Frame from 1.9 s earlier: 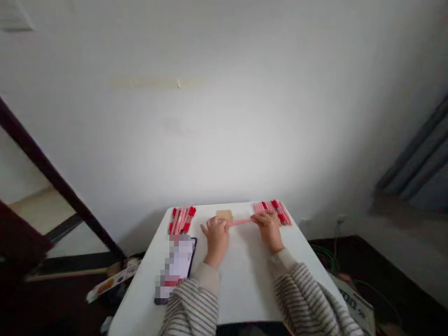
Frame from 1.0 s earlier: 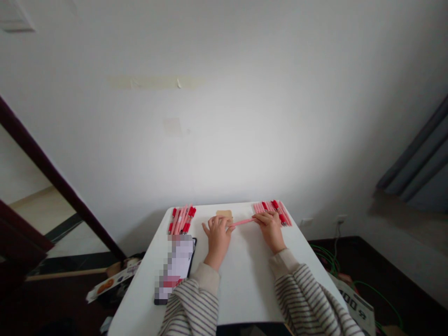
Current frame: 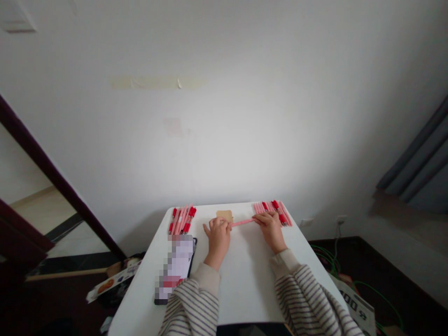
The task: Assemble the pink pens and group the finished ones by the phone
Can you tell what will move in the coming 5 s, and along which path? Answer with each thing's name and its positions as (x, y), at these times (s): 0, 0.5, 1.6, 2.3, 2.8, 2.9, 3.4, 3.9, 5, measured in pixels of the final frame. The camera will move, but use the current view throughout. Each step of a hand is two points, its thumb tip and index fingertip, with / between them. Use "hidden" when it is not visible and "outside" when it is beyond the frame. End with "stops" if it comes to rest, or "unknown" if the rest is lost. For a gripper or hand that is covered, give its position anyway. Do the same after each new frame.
pink pen barrel with red end: (246, 222) (246, 221) (257, 214) (256, 214) (257, 214) (256, 214) (252, 222) stops
left hand: (230, 225)/(231, 230) (233, 227)/(232, 226) (226, 224)/(225, 224) (232, 230)/(227, 226) (233, 231)/(230, 229) (233, 231)/(229, 228) (239, 231)/(238, 224) (241, 231)/(241, 229) (239, 229)/(239, 227)
right hand: (256, 217)/(252, 217) (256, 217)/(253, 217) (265, 213)/(262, 212) (264, 213)/(261, 212) (264, 213)/(261, 212) (264, 213)/(261, 212) (259, 218)/(255, 218) (256, 221)/(252, 221) (260, 221)/(256, 220)

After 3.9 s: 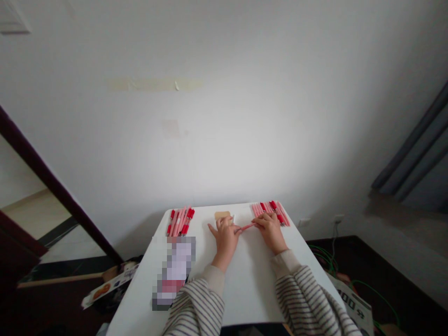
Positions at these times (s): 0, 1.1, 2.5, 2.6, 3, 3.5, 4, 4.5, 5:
left hand: (241, 232)/(241, 230) (238, 229)/(238, 228) (244, 230)/(245, 229) (244, 231)/(245, 230) (243, 231)/(244, 230) (244, 227)/(244, 228) (242, 224)/(242, 225) (234, 225)/(234, 225) (231, 227)/(231, 227)
right hand: (255, 222)/(251, 221) (259, 222)/(256, 221) (259, 221)/(255, 219) (258, 221)/(255, 219) (260, 220)/(256, 218) (262, 218)/(258, 217) (264, 219)/(259, 217) (256, 225)/(251, 224) (254, 225)/(248, 225)

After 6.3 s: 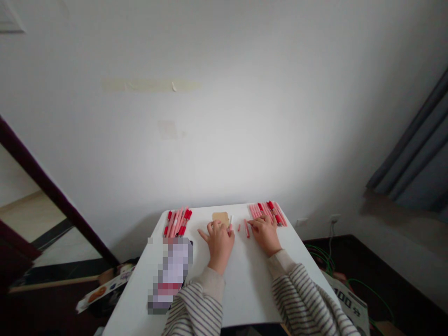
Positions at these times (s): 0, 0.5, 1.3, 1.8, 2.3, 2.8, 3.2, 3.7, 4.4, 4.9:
white pen refill: (231, 219) (238, 221) (242, 224) (246, 221) (248, 219) (248, 218) (248, 219) (242, 224) (246, 220) (247, 219)
right hand: (253, 225)/(247, 223) (253, 223)/(248, 217) (253, 222)/(251, 221) (257, 221)/(254, 220) (260, 220)/(256, 219) (259, 220)/(256, 219) (259, 220)/(256, 219) (253, 223)/(250, 221) (257, 220)/(254, 219) (257, 220)/(255, 219)

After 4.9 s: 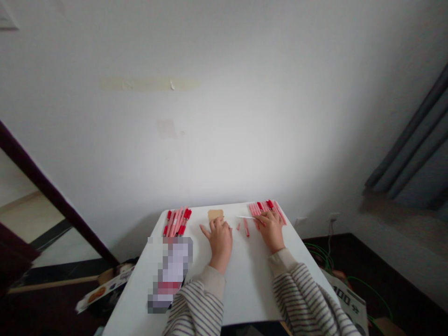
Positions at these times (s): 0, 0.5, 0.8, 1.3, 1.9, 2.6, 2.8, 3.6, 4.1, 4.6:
white pen refill: (246, 217) (246, 217) (246, 218) (246, 218) (246, 217) (244, 221) (242, 224) (232, 222) (232, 223) (233, 219)

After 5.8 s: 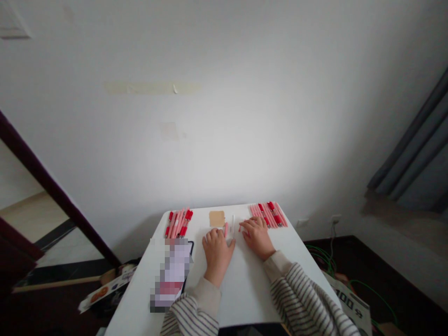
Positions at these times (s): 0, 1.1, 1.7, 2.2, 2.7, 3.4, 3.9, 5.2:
left hand: (231, 240)/(223, 236) (239, 233)/(237, 230) (237, 229)/(237, 228) (240, 230)/(240, 230) (239, 231)/(241, 230) (240, 231)/(241, 229) stops
right hand: (245, 231)/(239, 224) (251, 222)/(248, 217) (248, 225)/(245, 223) (248, 226)/(245, 224) (247, 227)/(243, 224) (248, 225)/(245, 222) (252, 231)/(244, 230) (248, 225)/(244, 223)

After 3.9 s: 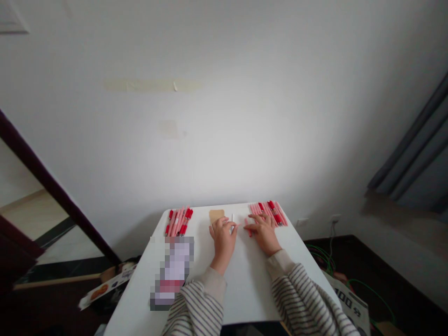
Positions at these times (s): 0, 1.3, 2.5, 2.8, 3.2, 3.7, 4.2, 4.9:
pink pen barrel with red end: (250, 231) (244, 224) (254, 222) (247, 224) (245, 232) stops
white pen refill: (233, 219) (233, 219) (233, 219) (233, 219) (232, 222) (233, 221) (240, 224) (245, 220)
right hand: (252, 229)/(244, 228) (248, 223)/(244, 221) (251, 219)/(250, 215) (246, 224)/(244, 222) (246, 229)/(242, 229) (247, 229)/(242, 227) (250, 223)/(244, 221) (253, 220)/(250, 218)

